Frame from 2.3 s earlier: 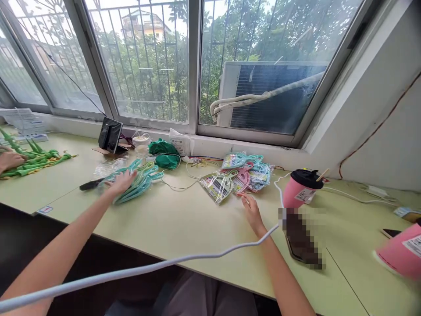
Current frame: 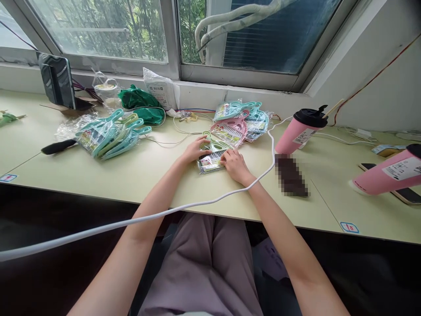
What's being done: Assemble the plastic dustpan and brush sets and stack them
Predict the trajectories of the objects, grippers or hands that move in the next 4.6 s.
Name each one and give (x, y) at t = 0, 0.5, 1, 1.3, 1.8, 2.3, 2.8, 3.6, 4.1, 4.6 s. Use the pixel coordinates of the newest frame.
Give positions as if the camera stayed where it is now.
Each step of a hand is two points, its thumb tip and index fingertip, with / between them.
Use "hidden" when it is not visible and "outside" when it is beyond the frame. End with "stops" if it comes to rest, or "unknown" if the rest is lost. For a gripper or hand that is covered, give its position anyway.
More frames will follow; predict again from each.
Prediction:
green plastic dustpan: (212, 155) (212, 156) (209, 152) (207, 150) (207, 148) (206, 146) (204, 141) (211, 136) (221, 139) (233, 143)
green brush with gray bristles: (212, 158) (212, 159) (210, 155) (208, 153) (210, 149) (209, 147) (208, 141) (216, 135) (227, 139) (239, 142)
colorful printed label card: (211, 163) (212, 165) (210, 160) (207, 158) (214, 151) (216, 152) (214, 145) (209, 138) (217, 141) (228, 146)
clear plastic bag: (212, 159) (212, 160) (209, 155) (207, 154) (209, 151) (207, 148) (206, 143) (212, 138) (221, 141) (235, 144)
left hand: (212, 153)/(211, 144) (213, 154)/(213, 145) (207, 150)/(207, 142) (204, 147)/(204, 140) (211, 155)/(212, 142) (213, 160)/(218, 149) (202, 154)/(204, 159) (212, 146)/(210, 150) (220, 148)/(219, 154) (230, 153)/(229, 157)
right hand: (222, 161)/(221, 162) (224, 159)/(223, 162) (221, 158)/(219, 160) (219, 162)/(216, 161) (217, 168)/(215, 170) (222, 160)/(221, 161) (220, 161)/(218, 161) (225, 151)/(222, 149) unknown

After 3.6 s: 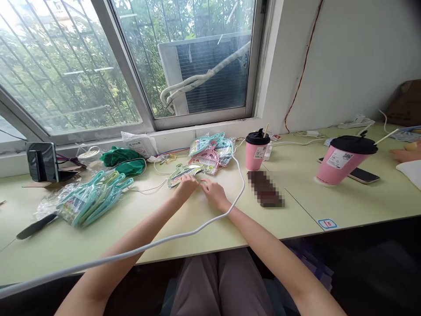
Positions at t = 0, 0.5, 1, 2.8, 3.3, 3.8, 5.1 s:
green plastic dustpan: (184, 176) (192, 176) (201, 178) (195, 187) (194, 188) (199, 185) (209, 176)
green brush with gray bristles: (184, 176) (193, 177) (201, 178) (197, 188) (197, 188) (201, 185) (212, 176)
colorful printed label card: (179, 180) (186, 181) (195, 183) (200, 189) (198, 190) (201, 185) (215, 171)
clear plastic bag: (184, 177) (192, 178) (202, 179) (197, 189) (194, 191) (191, 188) (134, 174)
left hand: (190, 182)/(191, 185) (198, 182)/(199, 187) (206, 184)/(208, 187) (183, 175)/(179, 173) (179, 179)/(176, 177) (179, 176)/(179, 173) (153, 178)/(136, 176)

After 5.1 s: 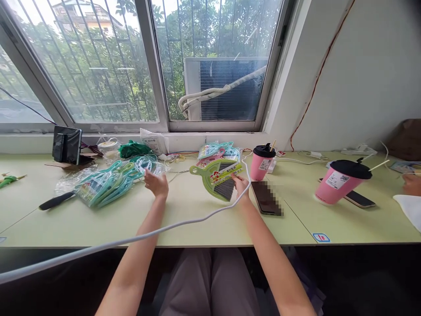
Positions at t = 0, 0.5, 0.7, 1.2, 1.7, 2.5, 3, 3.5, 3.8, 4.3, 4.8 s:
green plastic dustpan: (216, 178) (199, 179) (198, 183) (199, 197) (199, 196) (182, 196) (186, 185) (203, 192) (206, 192) (206, 194) (202, 192)
green brush with gray bristles: (220, 179) (201, 183) (198, 185) (199, 200) (219, 192) (218, 202) (210, 193) (204, 192) (206, 193) (206, 195) (202, 193)
colorful printed label card: (225, 174) (224, 183) (229, 192) (231, 187) stops
left hand: (165, 174)/(150, 169) (189, 174)/(191, 176) (188, 173)/(190, 178) (201, 184)/(197, 191) (195, 184)/(194, 187) (178, 184)/(177, 186) (181, 173)/(180, 175) (203, 186)/(202, 179) (202, 184)/(202, 181) (204, 185)/(205, 182) (198, 182)/(198, 180)
right hand: (231, 173)/(235, 181) (230, 179)/(230, 186) (233, 178)/(236, 174) (206, 186)/(204, 191) (223, 173)/(217, 185) (224, 188)/(223, 190) (214, 174)/(213, 174) (214, 177)/(214, 172) (210, 180)/(211, 178) (210, 182)/(212, 181) unknown

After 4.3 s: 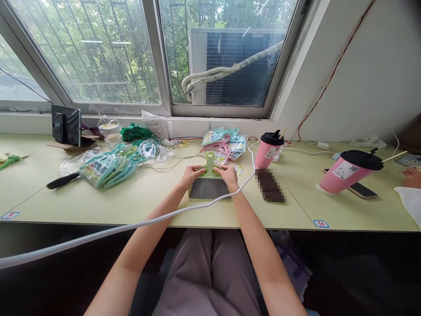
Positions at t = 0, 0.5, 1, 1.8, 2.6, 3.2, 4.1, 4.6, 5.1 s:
green plastic dustpan: (209, 179) (206, 177) (196, 168) (194, 159) (196, 160) (194, 160) (199, 161) (203, 162) (207, 163)
green brush with gray bristles: (210, 180) (206, 178) (198, 169) (196, 161) (197, 162) (196, 162) (201, 162) (204, 163) (209, 164)
colorful printed label card: (238, 171) (238, 171) (230, 174) (222, 160) (210, 167) (206, 166) (207, 164) (208, 166) (213, 167)
left hand: (208, 170)/(209, 168) (202, 167)/(201, 166) (190, 167)/(188, 164) (183, 159)/(183, 158) (186, 159)/(185, 157) (184, 158)/(183, 157) (188, 160)/(187, 159) (192, 160)/(191, 159) (207, 171)/(196, 159)

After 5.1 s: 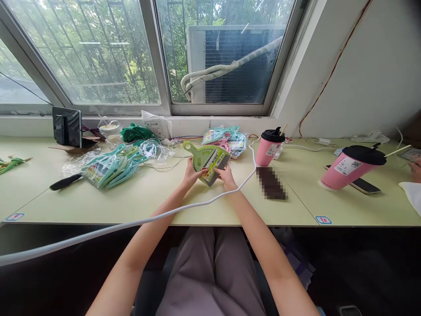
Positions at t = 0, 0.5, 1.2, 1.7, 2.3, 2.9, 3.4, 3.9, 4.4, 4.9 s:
green plastic dustpan: (208, 162) (208, 160) (213, 161) (215, 161) (219, 158) (227, 159) (216, 167) (215, 165) (215, 171) (215, 174)
green brush with gray bristles: (210, 162) (210, 162) (215, 162) (217, 162) (221, 160) (227, 161) (218, 168) (217, 166) (217, 171) (217, 174)
colorful printed label card: (214, 165) (215, 166) (219, 164) (221, 163) (225, 162) (229, 164) (222, 170) (222, 166) (222, 171) (222, 173)
clear plastic bag: (156, 150) (156, 150) (156, 150) (167, 153) (188, 141) (192, 166) (185, 167) (182, 169) (185, 166) (187, 166)
left hand: (208, 170)/(197, 158) (210, 170)/(197, 157) (185, 159)/(181, 154) (174, 163)/(173, 165) (178, 151)/(180, 153) (199, 174)/(203, 173) (193, 173)/(197, 169) (197, 175)/(190, 170) (193, 175)/(188, 173) (187, 180)/(188, 173)
right hand: (213, 169)/(219, 163) (215, 164)/(217, 162) (217, 162)/(220, 161) (220, 161)/(222, 161) (224, 161)/(225, 159) (230, 161)/(230, 159) (220, 169)/(222, 166) (220, 166)/(221, 164) (221, 171)/(220, 169) (222, 173)/(221, 170)

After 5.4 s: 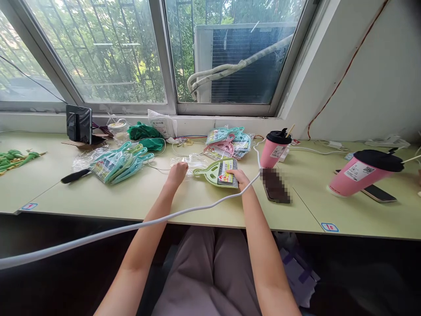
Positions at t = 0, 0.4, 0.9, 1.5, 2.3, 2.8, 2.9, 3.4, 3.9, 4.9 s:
green plastic dustpan: (219, 173) (207, 168) (214, 158) (221, 155) (191, 174) (198, 165) (202, 164) (204, 166) (203, 168) (203, 159)
green brush with gray bristles: (221, 173) (209, 169) (216, 160) (223, 156) (195, 175) (201, 166) (205, 165) (207, 167) (206, 168) (205, 160)
colorful printed label card: (226, 172) (213, 170) (219, 164) (225, 162) (203, 178) (207, 170) (211, 169) (213, 171) (212, 170) (213, 161)
clear plastic bag: (190, 164) (191, 152) (187, 140) (195, 151) (184, 162) (177, 169) (178, 164) (189, 163) (190, 168) (190, 161)
left hand: (186, 168)/(188, 171) (191, 161)/(194, 161) (195, 156)/(181, 146) (210, 173)/(209, 161) unknown
right hand: (226, 172)/(224, 169) (212, 168)/(212, 166) (219, 163)/(219, 160) (226, 160)/(225, 156) (202, 174)/(201, 171) (208, 169)/(209, 164) (210, 168)/(212, 163) (216, 165)/(217, 160) unknown

